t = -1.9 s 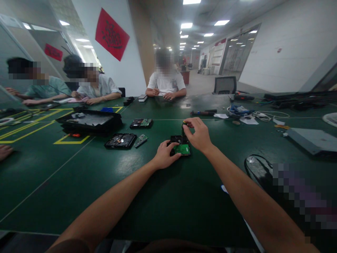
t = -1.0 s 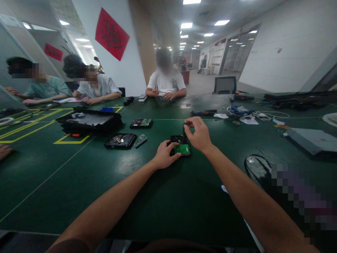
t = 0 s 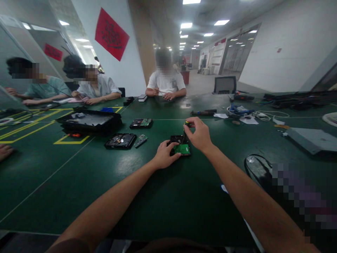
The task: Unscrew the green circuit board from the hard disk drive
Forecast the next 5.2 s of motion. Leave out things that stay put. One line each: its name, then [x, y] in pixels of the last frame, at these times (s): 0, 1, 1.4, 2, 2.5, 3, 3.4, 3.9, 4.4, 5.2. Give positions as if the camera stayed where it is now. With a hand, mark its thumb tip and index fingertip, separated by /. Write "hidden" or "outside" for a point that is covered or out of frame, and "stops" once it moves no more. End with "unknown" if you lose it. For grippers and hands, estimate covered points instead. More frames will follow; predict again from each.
yellow and black screwdriver: [186, 127] [183, 129] [184, 128] [183, 129] [185, 127] [186, 127] [187, 125] [200, 117] [210, 120] hidden
right hand: [185, 126]/[186, 122] [185, 126]/[185, 123] [184, 126]/[185, 123] [185, 126]/[184, 122] [185, 126]/[186, 123] [183, 129]/[186, 118] [185, 126]/[188, 118] [201, 111]/[207, 105] [208, 106]/[204, 105] [197, 138]/[200, 138]

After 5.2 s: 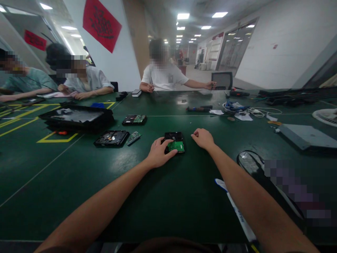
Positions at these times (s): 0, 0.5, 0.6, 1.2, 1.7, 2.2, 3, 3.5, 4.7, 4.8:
left hand: [176, 151]/[173, 141] [176, 150]/[173, 141] [176, 150]/[173, 141] [176, 150]/[173, 141] [176, 150]/[173, 140] [176, 150]/[173, 141] [176, 152]/[171, 137] [176, 153]/[172, 139] [177, 157]/[175, 140] [178, 159]/[176, 142]

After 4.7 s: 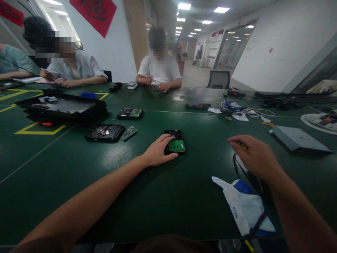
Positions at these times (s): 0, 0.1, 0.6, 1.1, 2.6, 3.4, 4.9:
yellow and black screwdriver: hidden [223, 143] [204, 154] [202, 155] stops
left hand: [177, 155]/[175, 137] [178, 157]/[176, 139] [181, 156]/[178, 142] [181, 157]/[179, 142] [182, 156]/[181, 143] unknown

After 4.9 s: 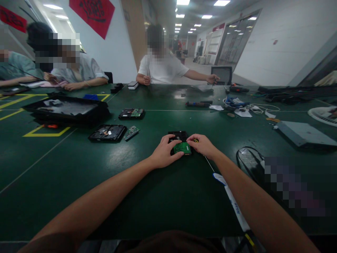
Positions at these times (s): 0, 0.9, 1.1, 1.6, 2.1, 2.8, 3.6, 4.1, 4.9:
yellow and black screwdriver: [204, 155] [203, 153] [202, 147] [204, 128] [199, 129] stops
right hand: [187, 142]/[187, 142] [192, 138]/[190, 136] [197, 138]/[196, 131] [201, 130]/[204, 120] [196, 133]/[201, 119] [195, 135]/[200, 119] [196, 132]/[205, 116] [195, 133]/[204, 116] [195, 133]/[202, 116]

